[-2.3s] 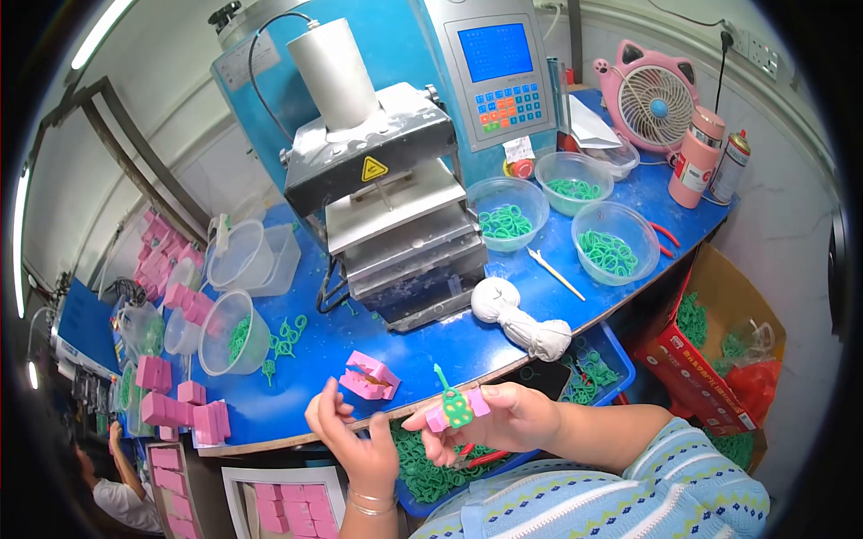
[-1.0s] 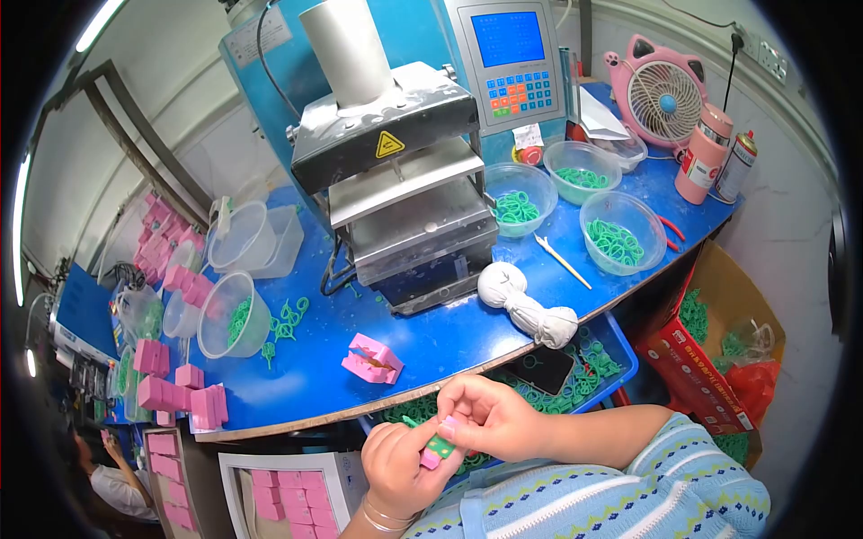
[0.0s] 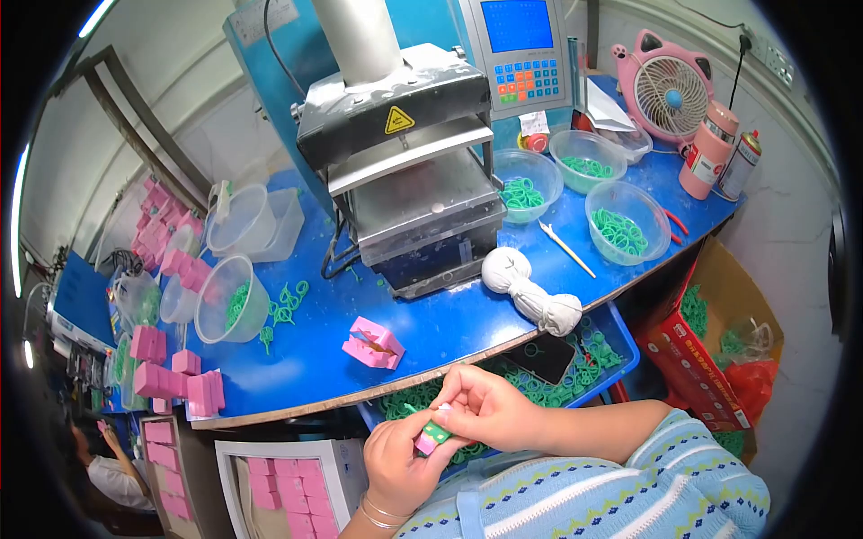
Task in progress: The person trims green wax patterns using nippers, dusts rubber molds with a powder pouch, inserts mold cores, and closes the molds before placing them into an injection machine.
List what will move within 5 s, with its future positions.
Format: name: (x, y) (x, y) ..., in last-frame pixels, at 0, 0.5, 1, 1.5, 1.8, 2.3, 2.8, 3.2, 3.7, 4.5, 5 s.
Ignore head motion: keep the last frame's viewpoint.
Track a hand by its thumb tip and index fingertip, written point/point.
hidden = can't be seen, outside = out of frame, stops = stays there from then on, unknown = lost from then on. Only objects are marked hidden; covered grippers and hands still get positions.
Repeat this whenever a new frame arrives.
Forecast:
green wax pattern: (436, 431) (445, 438) (445, 438) (449, 453) (445, 452) (443, 463) (440, 473) (430, 483) (421, 493) stops
pink and yellow mold core: (445, 411) (460, 423) (454, 425) (462, 445) (459, 447) (453, 446) (452, 458) (441, 468) (430, 476) stops
pink and yellow mold core: (426, 443) (434, 450) (431, 449) (443, 466) (440, 469) (434, 474) (430, 486) (420, 494) (412, 504) stops
left hand: (460, 437)/(431, 420) (456, 459)/(422, 442) (448, 459)/(419, 442) (465, 466)/(451, 438) (462, 459)/(451, 428) (459, 463)/(446, 443) (458, 476)/(444, 461) (448, 485)/(430, 470) (438, 495)/(417, 478) (432, 501)/(407, 481) (430, 499)/(411, 479)
right hand: (437, 416)/(439, 409) (450, 429)/(455, 423) (455, 423)/(458, 424) (450, 462)/(460, 436) (446, 464)/(454, 436) (447, 446)/(453, 438) (446, 460)/(452, 452) (435, 470)/(442, 461) (426, 479)/(433, 468) stops

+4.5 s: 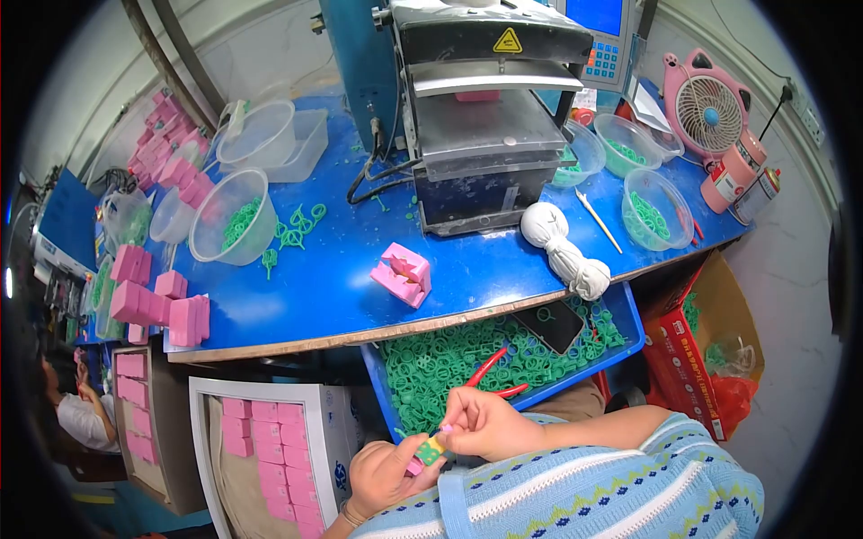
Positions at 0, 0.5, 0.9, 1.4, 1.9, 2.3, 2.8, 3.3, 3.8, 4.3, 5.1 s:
green wax pattern: (427, 454) (430, 450) (415, 447) (406, 405) (442, 391) (440, 391) (457, 408) (455, 413) (481, 391) (450, 425) (441, 438)
pink and yellow mold core: (441, 437) (444, 434) (448, 421) (493, 282) stops
pink and yellow mold core: (415, 466) (418, 463) (406, 464) (420, 437) (437, 404) (428, 402) (440, 415) (434, 419) (382, 448) (412, 433) hidden
left hand: (442, 460)/(421, 436) (439, 458)/(426, 433) (430, 455)/(414, 435) (393, 408)/(409, 388) (405, 383)/(454, 375) (426, 398)/(444, 403) (437, 404)/(451, 421) (428, 414)/(439, 437) (354, 429)/(394, 417) (455, 444)/(447, 409) (459, 449)/(456, 415)
right hand: (436, 440)/(445, 428) (440, 434)/(449, 422) (455, 413)/(467, 403) (494, 281)/(512, 274) (466, 402)/(475, 398) (465, 407)/(473, 399) (466, 424)/(449, 400) (458, 432)/(443, 404) (496, 403)/(449, 374) (483, 432)/(459, 402) unknown

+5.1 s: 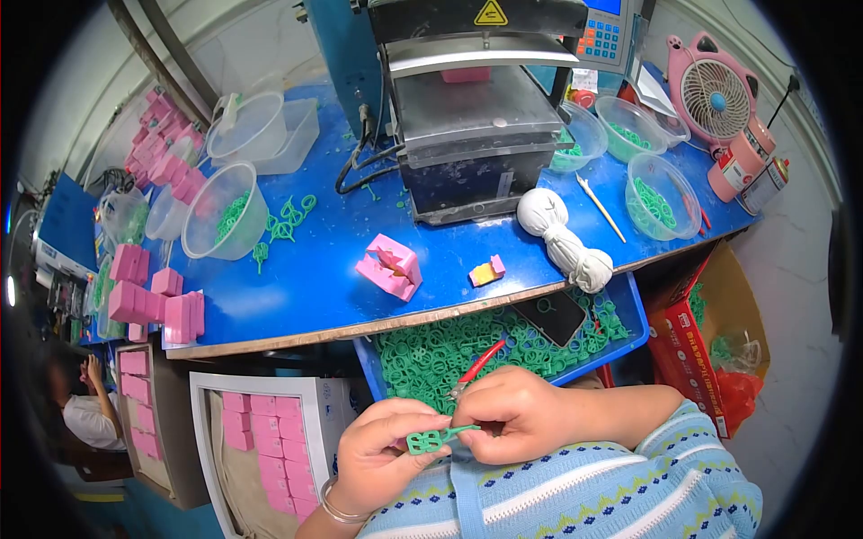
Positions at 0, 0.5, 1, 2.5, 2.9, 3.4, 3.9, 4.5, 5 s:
green wax pattern: (427, 441) (427, 441) (430, 443) (425, 430) (422, 423) (435, 435) (188, 232) hidden hidden
pink and yellow mold core: (487, 271) (487, 271) (487, 271) (487, 271) (487, 271) (487, 271) (487, 271) (472, 287) (448, 365)
pink and yellow mold core: hidden hidden hidden hidden (397, 426) hidden hidden (402, 374) (401, 359)
left hand: (446, 452)/(442, 417) (454, 454)/(441, 419) (447, 448)/(446, 419) (449, 443)/(437, 414) (443, 428)/(436, 408) (444, 420)/(435, 413) (201, 233)/(179, 224) (389, 372)/(394, 350) (383, 360)/(381, 334)

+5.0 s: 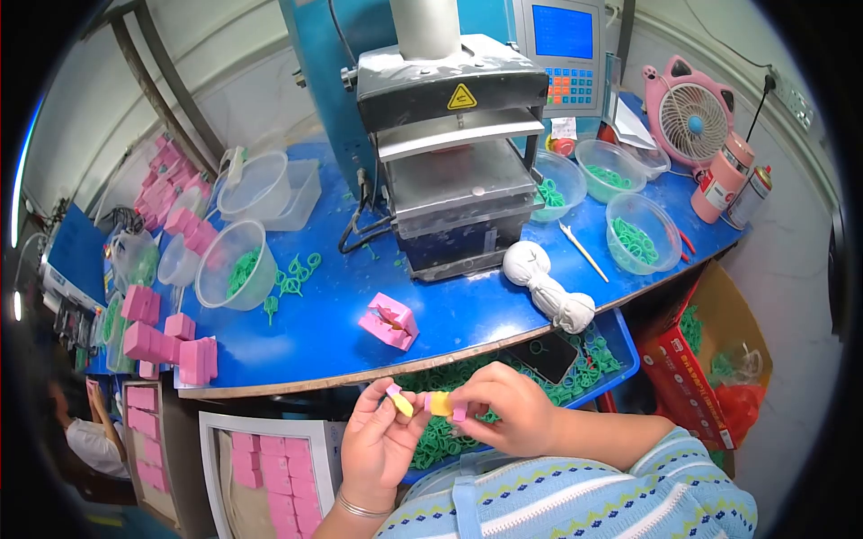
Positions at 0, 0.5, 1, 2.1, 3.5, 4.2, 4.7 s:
pink and yellow mold core: (442, 404) (444, 408) (441, 403) (440, 438) hidden (428, 400) (450, 423)
pink and yellow mold core: (401, 400) (428, 406) (426, 410) (429, 423) hidden (419, 386) (445, 409)
white cloth powder pouch: (547, 288) (547, 288) (547, 288) (547, 288) (456, 395) (532, 294) (539, 298)
left hand: (384, 401)/(382, 379) (428, 421)/(413, 390) (426, 419)/(413, 391) (433, 429)/(423, 381) (368, 388)/(425, 367) (411, 393)/(422, 366) (436, 414)/(448, 389)
right hand: (454, 425)/(451, 399) (452, 434)/(453, 416) (464, 433)/(448, 419) (448, 449)/(439, 401) (473, 423)/(484, 395) (531, 316)/(551, 289) (455, 439)/(431, 385)

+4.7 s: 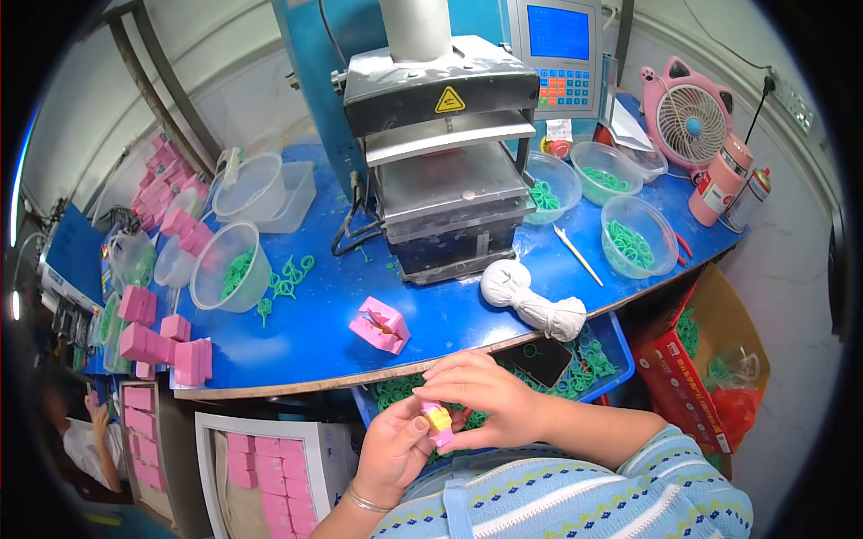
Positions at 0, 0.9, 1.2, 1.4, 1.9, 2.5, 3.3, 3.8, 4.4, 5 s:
pink rubber mold: (380, 326) (380, 326) (380, 326) (380, 326) (385, 324) (414, 344) (377, 325) (371, 323) (403, 333) (411, 335)
pink and yellow mold core: (440, 427) (443, 436) (442, 434) (438, 434) (456, 365) (464, 340) (396, 330) (383, 335) (389, 324) (395, 325)
pink and yellow mold core: (434, 414) (438, 421) (437, 421) (435, 419) (458, 344) (465, 329) (397, 320) (384, 327) (386, 318) (392, 321)
left hand: (425, 418)/(438, 394) (428, 426)/(446, 404) (423, 428)/(446, 405) (420, 427)/(443, 404) (403, 342)/(367, 309) (372, 360)/(376, 346) (380, 346)/(368, 333) (392, 348)/(366, 329) (409, 349)/(399, 327) (447, 381)/(410, 326)
right hand: (445, 444)/(420, 390) (447, 446)/(426, 400) (448, 444)/(429, 403) (448, 442)/(430, 400) (460, 379)/(457, 323) (458, 354)/(464, 315) (398, 347)/(408, 308) (396, 354)/(395, 311) (457, 374)/(440, 349) (514, 321)/(519, 298)

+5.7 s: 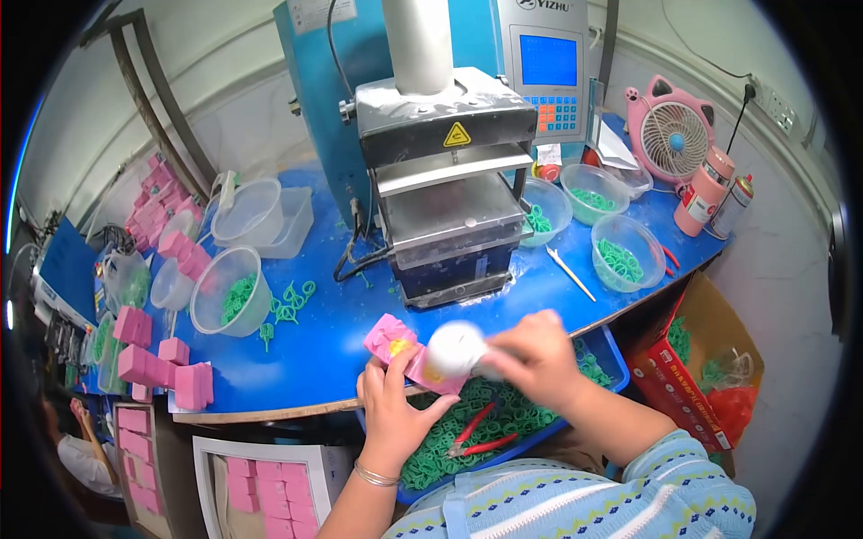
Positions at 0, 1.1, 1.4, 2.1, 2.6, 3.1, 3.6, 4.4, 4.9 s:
pink rubber mold: (411, 354) (453, 436) (465, 431) (470, 442) (465, 445) (470, 438) (465, 443) (451, 428) (460, 441)
pink and yellow mold core: (401, 349) (447, 428) (457, 428) (465, 433) (460, 436) (467, 440) (466, 450) hidden hidden
pink and yellow mold core: (398, 345) (442, 429) (451, 429) (458, 436) (453, 437) (462, 443) (465, 443) hidden hidden
white cloth powder pouch: (477, 356) (527, 321) stops
left hand: (454, 402)/(414, 351) (449, 436)/(432, 411) (445, 443)/(436, 413) (466, 459)/(450, 415) (460, 450)/(445, 412) (454, 461)/(449, 422) (481, 478)/(462, 417) (491, 477)/(426, 409) (470, 463)/(436, 417)
right hand: (485, 362)/(493, 348) (460, 435)/(456, 412) (467, 429)/(459, 411) (465, 444)/(467, 421) (473, 446)/(462, 422) (489, 431)/(463, 414) (471, 421)/(452, 427) (462, 471)/(444, 407) (473, 457)/(465, 415)

